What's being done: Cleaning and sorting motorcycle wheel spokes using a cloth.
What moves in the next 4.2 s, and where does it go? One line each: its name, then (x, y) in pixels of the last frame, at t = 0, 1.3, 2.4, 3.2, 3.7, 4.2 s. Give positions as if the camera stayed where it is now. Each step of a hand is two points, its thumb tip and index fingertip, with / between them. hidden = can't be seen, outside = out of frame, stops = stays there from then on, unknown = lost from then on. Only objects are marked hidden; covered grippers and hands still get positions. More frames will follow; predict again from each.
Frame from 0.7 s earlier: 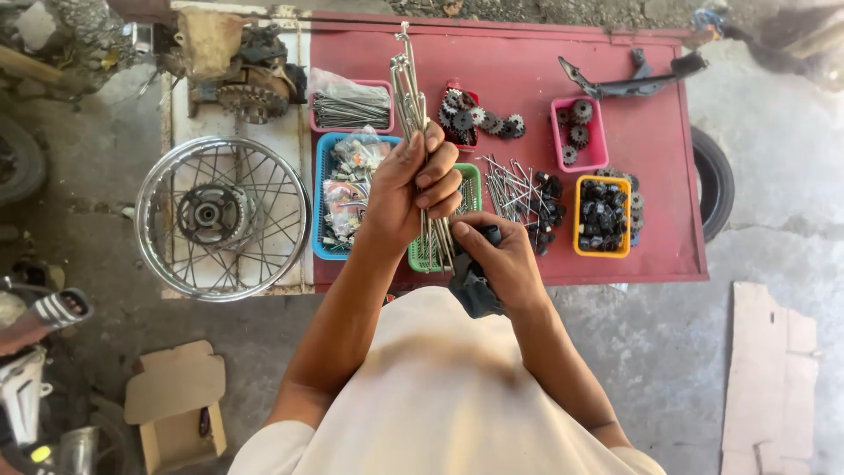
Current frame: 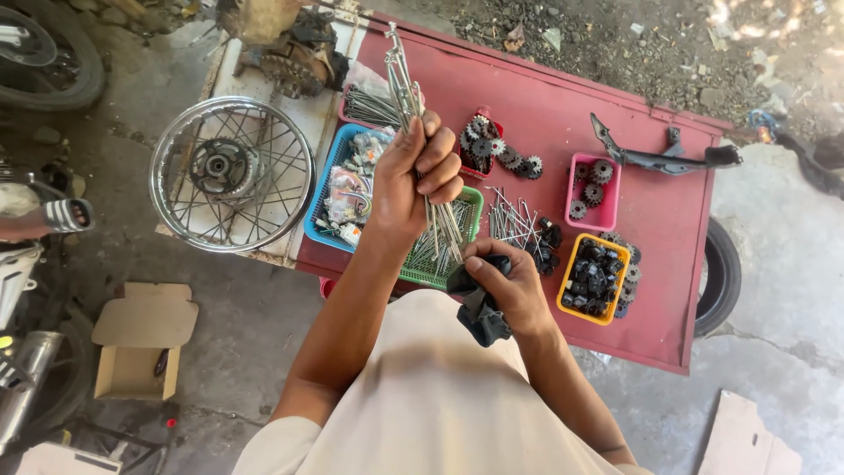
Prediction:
bundle of metal spokes: (422, 145) (391, 134) (383, 192) (442, 222) (463, 252) (415, 214)
dark cloth: (480, 301) (468, 262) (508, 244) (509, 193) (505, 226) (463, 241)
left hand: (412, 119)/(424, 131) (381, 99)/(400, 126) (394, 174)/(402, 209) (467, 220)/(468, 231) (483, 263)/(473, 275) (431, 227)/(428, 235)
right hand: (463, 264)/(460, 263) (452, 232)/(456, 223) (474, 211)/(474, 228) (503, 141)/(489, 126) (469, 185)/(447, 184) (438, 201)/(434, 211)

